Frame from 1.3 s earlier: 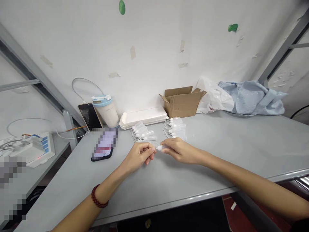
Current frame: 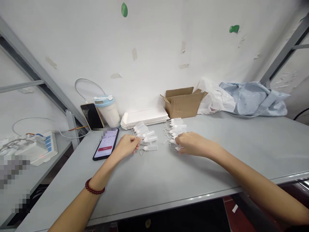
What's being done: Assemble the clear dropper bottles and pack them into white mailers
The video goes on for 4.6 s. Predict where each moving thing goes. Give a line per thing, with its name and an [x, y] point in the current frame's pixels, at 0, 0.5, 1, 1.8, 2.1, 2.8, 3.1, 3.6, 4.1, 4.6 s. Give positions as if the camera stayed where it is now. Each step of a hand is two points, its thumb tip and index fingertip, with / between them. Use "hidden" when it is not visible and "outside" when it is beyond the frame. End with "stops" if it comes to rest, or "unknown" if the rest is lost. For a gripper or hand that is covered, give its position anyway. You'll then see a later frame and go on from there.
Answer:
clear dropper bottle with white cap: [182, 149] [175, 148] [170, 146] [168, 148] [168, 148] [169, 148] [168, 150] [166, 146] [163, 144] [163, 145]
left hand: [144, 138]/[137, 147] [155, 147]/[151, 155] [158, 149]/[159, 149] [159, 147]/[158, 154] [159, 147]/[157, 154] [159, 148]/[158, 153] [160, 149]/[158, 155] [157, 144]/[155, 150] stops
right hand: [181, 151]/[184, 150] [173, 149]/[172, 149] [168, 145]/[164, 147] [167, 149]/[163, 152] [166, 149]/[163, 152] [165, 149]/[159, 140] [164, 151]/[160, 141] [162, 148]/[161, 138] [163, 147]/[161, 144] [162, 148]/[162, 146]

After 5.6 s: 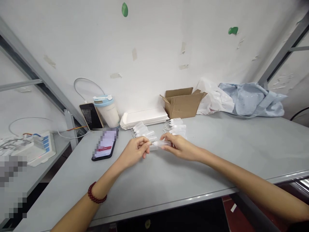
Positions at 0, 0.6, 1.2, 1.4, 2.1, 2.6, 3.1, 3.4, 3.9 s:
clear dropper bottle with white cap: [160, 144] [152, 149] stops
clear dropper bottle with white cap: hidden [177, 141] [176, 144] [173, 143] [171, 144] [170, 145] [169, 146] stops
left hand: [152, 142]/[150, 149] [145, 145]/[141, 151] [144, 139]/[141, 149] [153, 144]/[154, 147] [158, 148]/[156, 153] [158, 145]/[155, 151] [159, 145]/[156, 151] stops
right hand: [163, 147]/[161, 141] [175, 141]/[174, 138] [174, 145]/[174, 145] [170, 146]/[169, 144] [169, 146]/[168, 143] [169, 147]/[165, 145] [169, 148]/[165, 146] [168, 149]/[165, 147] [168, 150]/[165, 149]

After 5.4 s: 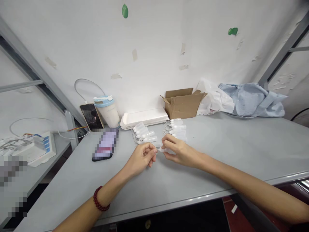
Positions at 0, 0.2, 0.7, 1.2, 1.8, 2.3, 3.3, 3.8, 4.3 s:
clear dropper bottle with white cap: [167, 150] [167, 150] [167, 152] [158, 140] [152, 140] stops
clear dropper bottle with white cap: hidden hidden hidden hidden [179, 137] [177, 142] [169, 141] [170, 146] [169, 147]
left hand: [159, 149]/[156, 155] [159, 150]/[156, 157] [159, 150]/[156, 156] [149, 139]/[148, 144] [142, 135]/[140, 140] [148, 139]/[147, 139] [156, 147]/[157, 145] [157, 146]/[157, 150] [158, 146]/[158, 151]
right hand: [165, 151]/[164, 153] [166, 152]/[164, 154] [165, 152]/[163, 154] [167, 142]/[163, 139] [181, 139]/[177, 137] [179, 143]/[176, 144] [170, 141]/[164, 140] [169, 144]/[162, 143] [169, 145]/[161, 143]

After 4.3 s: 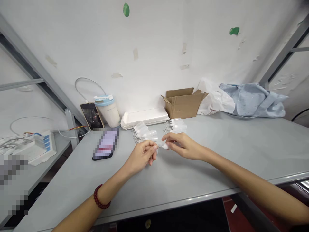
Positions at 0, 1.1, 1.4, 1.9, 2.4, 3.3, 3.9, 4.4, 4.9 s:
clear dropper bottle with white cap: [170, 146] [166, 150] [166, 150] [165, 143] [164, 148] [144, 127] [144, 131] stops
left hand: [159, 146]/[158, 150] [158, 147]/[157, 153] [158, 148]/[157, 154] [154, 140]/[154, 146] [157, 148]/[154, 154] [137, 129]/[137, 133] [137, 132]/[136, 133] [144, 135]/[143, 134] [148, 138]/[147, 137]
right hand: [169, 144]/[162, 143] [164, 149]/[159, 144] [164, 149]/[158, 144] [164, 144]/[161, 143] [165, 148]/[160, 150] [174, 138]/[169, 133] [180, 137]/[174, 135] [182, 135]/[181, 138] [175, 140]/[175, 141]

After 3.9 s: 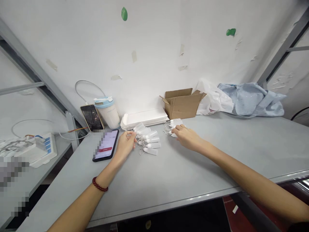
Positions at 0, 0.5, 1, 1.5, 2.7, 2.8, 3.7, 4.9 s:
clear dropper bottle with white cap: [177, 135] [177, 134] [175, 139] [175, 130] [167, 138] [167, 138] [166, 142] [166, 142]
clear dropper bottle with white cap: hidden hidden hidden [173, 139] [171, 146] stops
left hand: [137, 133]/[136, 134] [143, 136]/[142, 135] [148, 138]/[147, 138] [150, 140]/[149, 139] [155, 144]/[156, 148] [155, 144]/[156, 148] [156, 147]/[156, 152] [157, 147]/[156, 153]
right hand: [179, 138]/[174, 135] [181, 135]/[181, 138] [174, 140]/[175, 141] [173, 128]/[172, 131] [167, 134]/[165, 137] [167, 135]/[165, 138] [164, 140]/[163, 144] [165, 138]/[164, 142]

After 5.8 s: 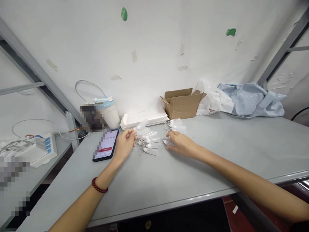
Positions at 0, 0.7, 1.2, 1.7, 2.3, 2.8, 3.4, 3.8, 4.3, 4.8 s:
clear dropper bottle with white cap: [170, 144] [172, 135] [166, 139] [166, 139] [166, 141] [166, 142] [167, 146] [167, 149] [166, 148] [167, 146]
left hand: [137, 131]/[137, 135] [135, 130]/[134, 129] [149, 136]/[150, 135] [153, 141]/[152, 145] [155, 144]/[155, 146] [155, 144]/[155, 147] [156, 151]/[158, 154] [157, 154]/[160, 157] [159, 154]/[160, 153] [159, 150]/[160, 153]
right hand: [168, 147]/[167, 139] [170, 136]/[168, 135] [165, 141]/[162, 141] [165, 139]/[162, 141] [166, 139]/[162, 142] [166, 140]/[163, 143] [165, 148]/[162, 149] [165, 150]/[162, 151] [165, 148]/[162, 149] [166, 146]/[163, 148]

